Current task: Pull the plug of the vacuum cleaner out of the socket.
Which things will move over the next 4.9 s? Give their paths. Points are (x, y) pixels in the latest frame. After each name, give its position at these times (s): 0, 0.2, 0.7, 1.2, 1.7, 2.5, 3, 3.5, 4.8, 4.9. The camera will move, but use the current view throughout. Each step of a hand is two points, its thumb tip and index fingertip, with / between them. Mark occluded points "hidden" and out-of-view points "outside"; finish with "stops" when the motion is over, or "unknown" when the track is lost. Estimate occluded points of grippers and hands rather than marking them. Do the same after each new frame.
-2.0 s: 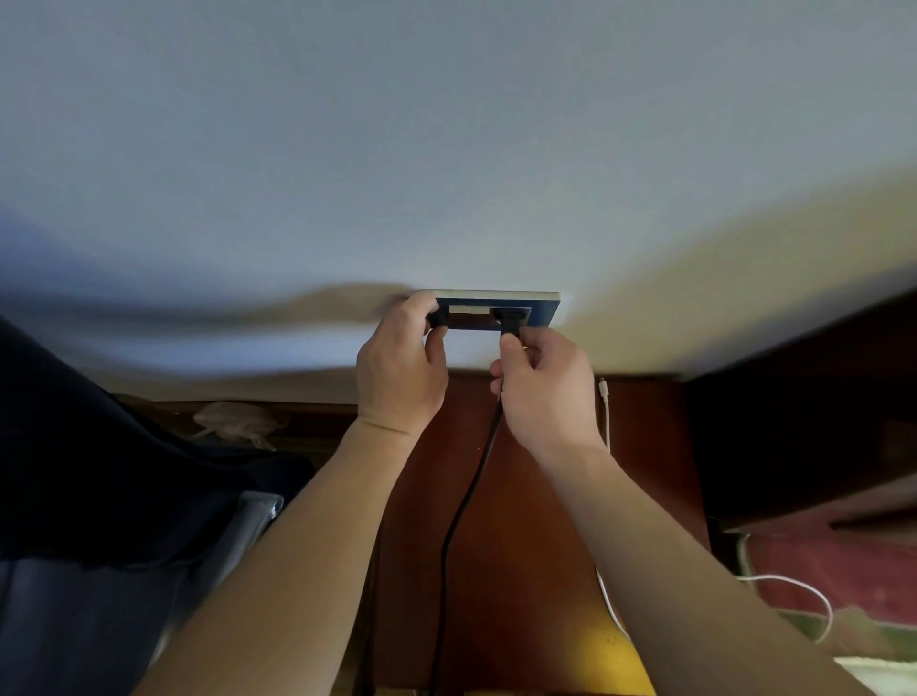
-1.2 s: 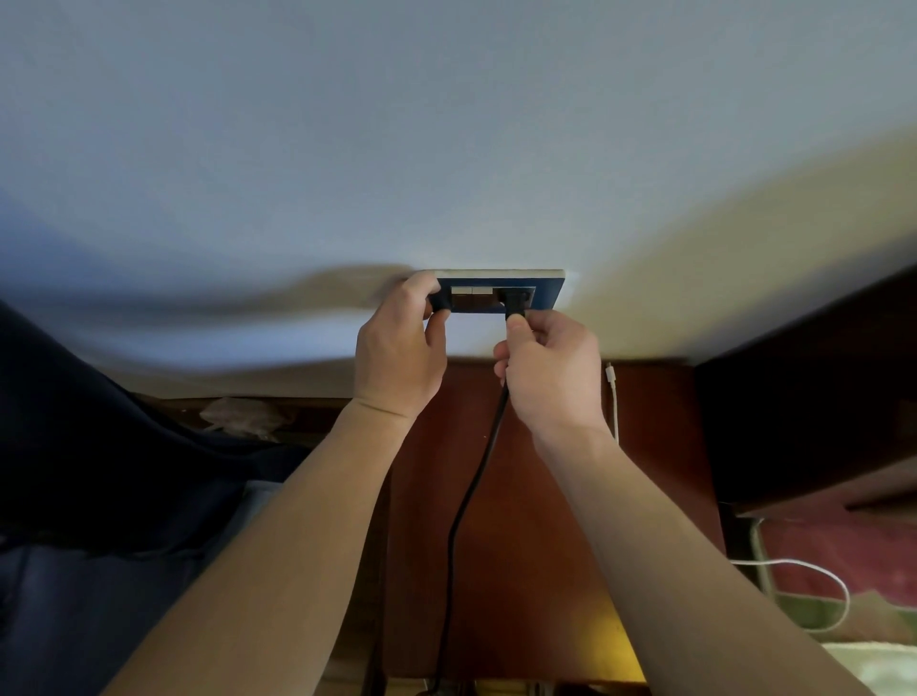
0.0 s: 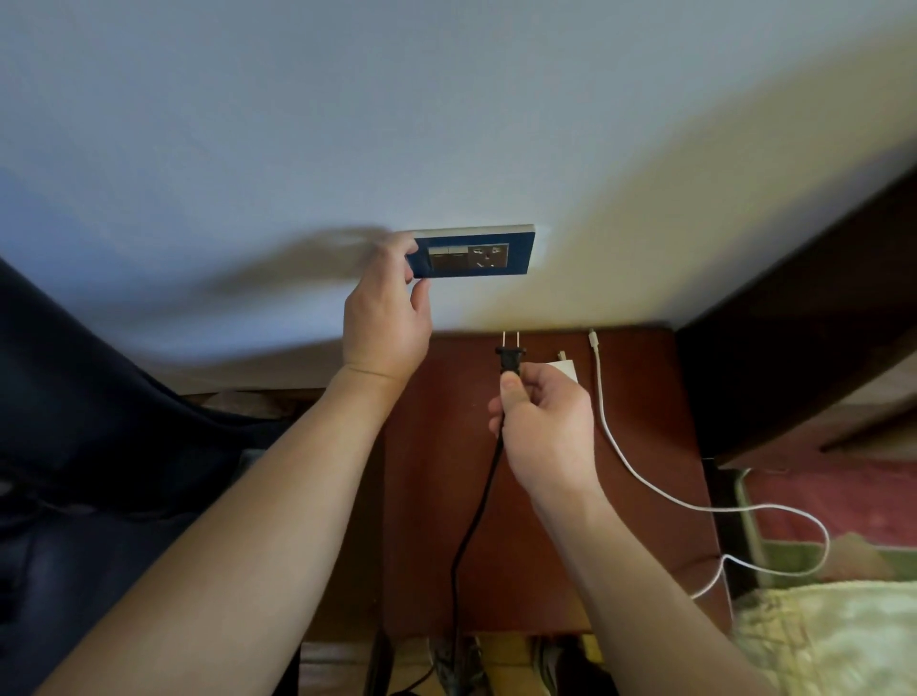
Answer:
black two-prong power plug with cord: (510, 359) (507, 359) (500, 310) (492, 195) hidden hidden hidden hidden hidden hidden
left hand: (420, 286)/(407, 247) (420, 298)/(405, 246) (423, 350)/(428, 308) (441, 530)/(456, 520) (265, 676)/(282, 665) unknown
right hand: (509, 371)/(501, 369) (507, 371)/(498, 371) (500, 329)/(487, 329) (492, 236)/(464, 236) unknown

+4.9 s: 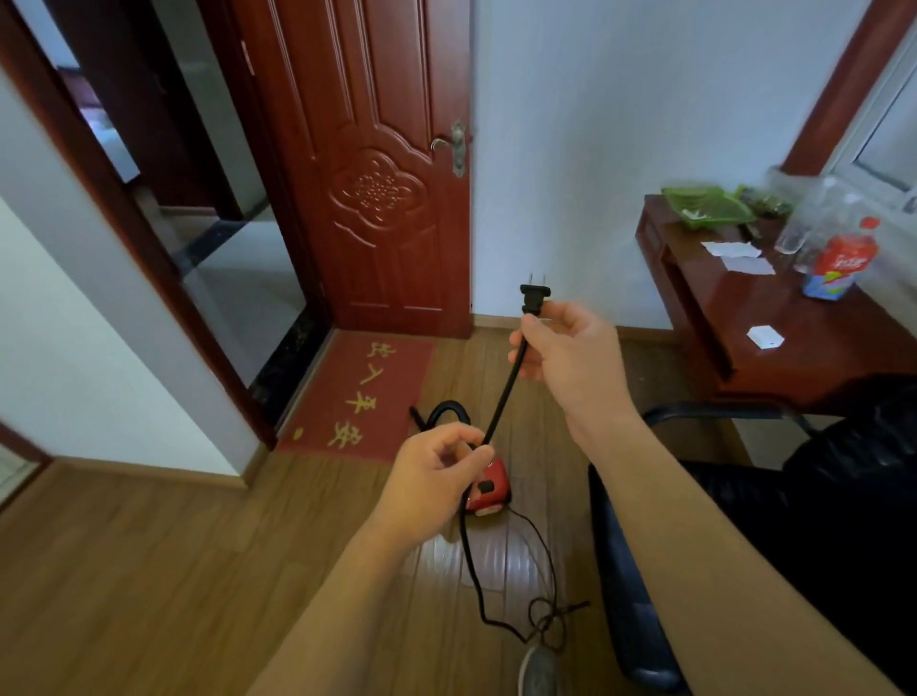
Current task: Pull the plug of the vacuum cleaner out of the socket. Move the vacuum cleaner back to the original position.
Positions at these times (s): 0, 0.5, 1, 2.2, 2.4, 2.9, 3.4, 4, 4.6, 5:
black two-prong power plug with cord: (534, 297) (544, 233) (529, 217) (453, 266) (451, 277) (460, 323) (462, 380) (466, 416) (468, 427) (467, 428)
left hand: (485, 447)/(491, 451) (512, 351)/(513, 358) (512, 318)/(515, 322) (454, 329)/(455, 330) (460, 337)/(461, 336) (476, 373)/(476, 370) (479, 423)/(479, 420) (482, 456)/(483, 457) (483, 469)/(486, 470) (484, 470)/(486, 469)
right hand: (525, 316)/(526, 304) (538, 247)/(538, 236) (527, 230)/(525, 220) (453, 273)/(450, 269) (453, 283)/(451, 278) (463, 330)/(459, 326) (465, 386)/(461, 384) (468, 420)/(465, 419) (469, 433)/(466, 429) (469, 436)/(466, 429)

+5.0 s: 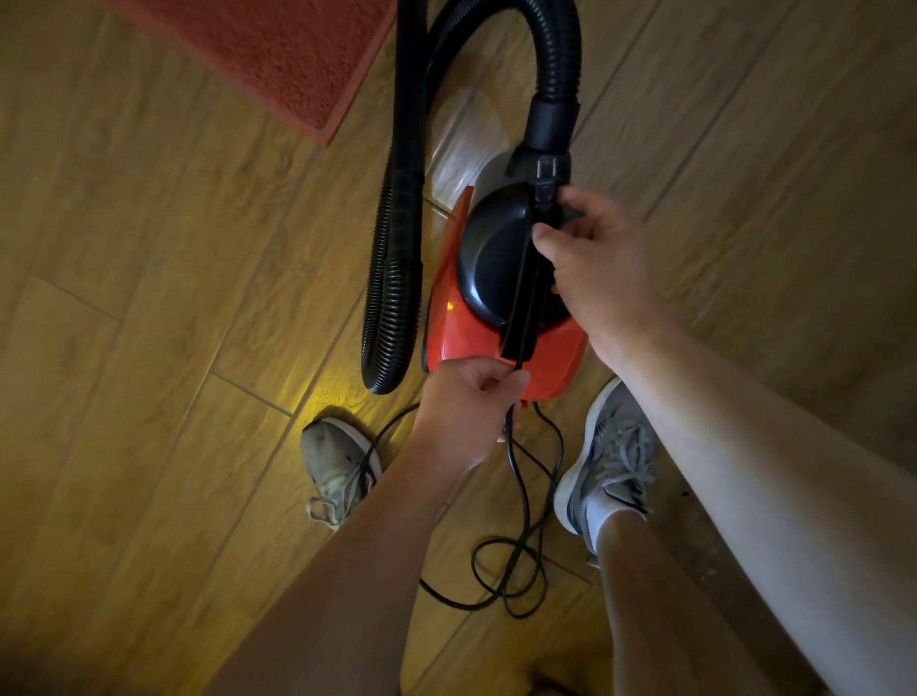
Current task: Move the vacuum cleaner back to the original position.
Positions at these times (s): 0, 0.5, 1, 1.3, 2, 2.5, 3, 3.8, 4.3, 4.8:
black two-prong power plug with cord: (546, 192) (544, 194) (543, 192) (541, 191) (544, 190) (504, 138) hidden hidden hidden hidden
red and black vacuum cleaner with hose: (506, 287) (506, 287) (506, 287) (509, 299) (510, 300) (498, 290) (426, 191) hidden hidden hidden
left hand: (519, 373)/(526, 389) (522, 374)/(521, 384) (432, 231)/(418, 229) (413, 223)/(382, 218) (428, 229)/(433, 246) (366, 217)/(380, 225) unknown
right hand: (534, 226)/(535, 199) (531, 244)/(534, 248) (537, 242)/(551, 290) (540, 242)/(561, 288) (537, 253)/(510, 280) (511, 222)/(477, 263) unknown

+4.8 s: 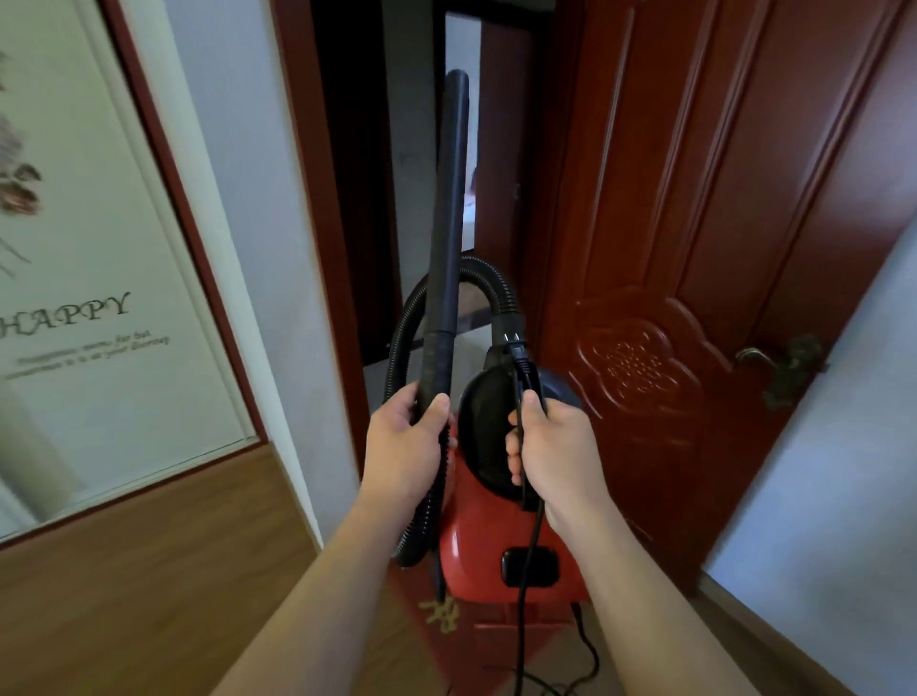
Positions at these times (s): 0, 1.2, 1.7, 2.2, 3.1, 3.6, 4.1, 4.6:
black two-prong power plug with cord: (517, 353) outside outside outside outside outside outside outside
red and black vacuum cleaner with hose: (506, 488) outside outside outside outside outside outside outside
left hand: (443, 394)/(453, 413) outside outside outside outside outside outside outside
right hand: (531, 390)/(504, 420) (20, 525)/outside outside outside outside outside outside outside

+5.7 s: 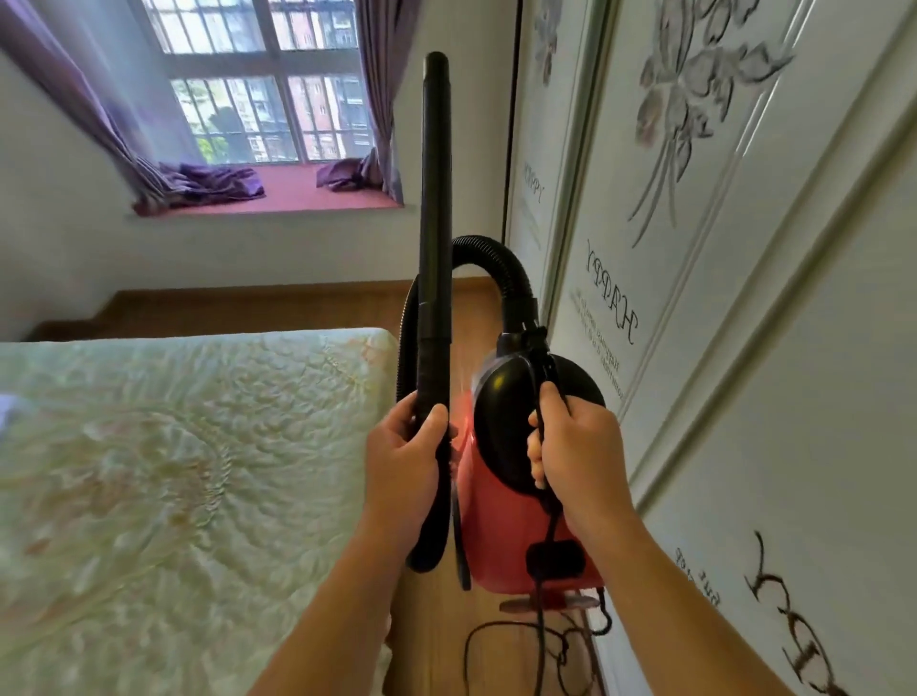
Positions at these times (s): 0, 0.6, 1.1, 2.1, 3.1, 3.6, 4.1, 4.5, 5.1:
black two-prong power plug with cord: (534, 340) (467, 236) (456, 189) (454, 146) (462, 164) (466, 198) (467, 226) (470, 249) (473, 274)
red and black vacuum cleaner with hose: (519, 478) (457, 317) (442, 252) (449, 186) (456, 187) (459, 212) (461, 238) (466, 262) (471, 288)
left hand: (441, 408)/(456, 421) (403, 282)/(414, 288) (401, 227)/(408, 231) (420, 173)/(426, 175) (437, 180)/(440, 183) (442, 210)/(445, 208) (446, 237)/(449, 234) (451, 260)/(453, 259) (455, 286)/(457, 287)
right hand: (547, 384)/(528, 427) (476, 263)/(465, 289) (462, 208)/(451, 229) (459, 159)/(453, 170) (465, 172)/(459, 179) (469, 204)/(464, 210) (470, 232)/(465, 236) (473, 254)/(469, 259) (477, 279)/(473, 284)

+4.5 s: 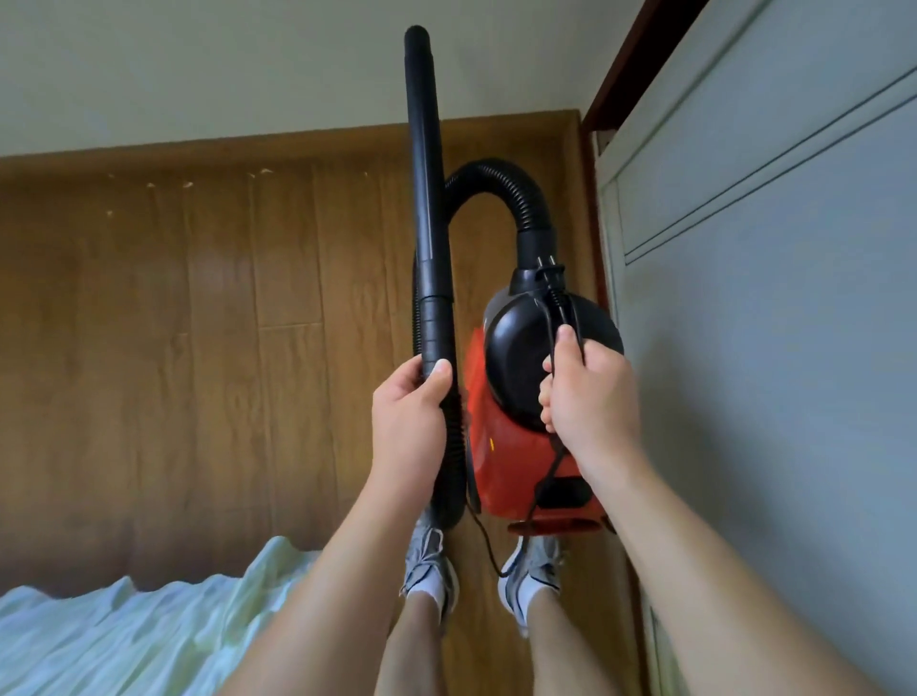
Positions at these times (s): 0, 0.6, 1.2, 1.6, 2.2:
black two-prong power plug with cord: (550, 277) (532, 274) (527, 278) stops
red and black vacuum cleaner with hose: (533, 416) (522, 368) (517, 358) stops
left hand: (446, 362)/(457, 379) (460, 344)/(471, 348) (468, 349)/(476, 352) (471, 345)/(480, 349) (472, 333)/(475, 339)
right hand: (568, 324)/(545, 369) (544, 304)/(529, 333) (537, 303)/(522, 327) stops

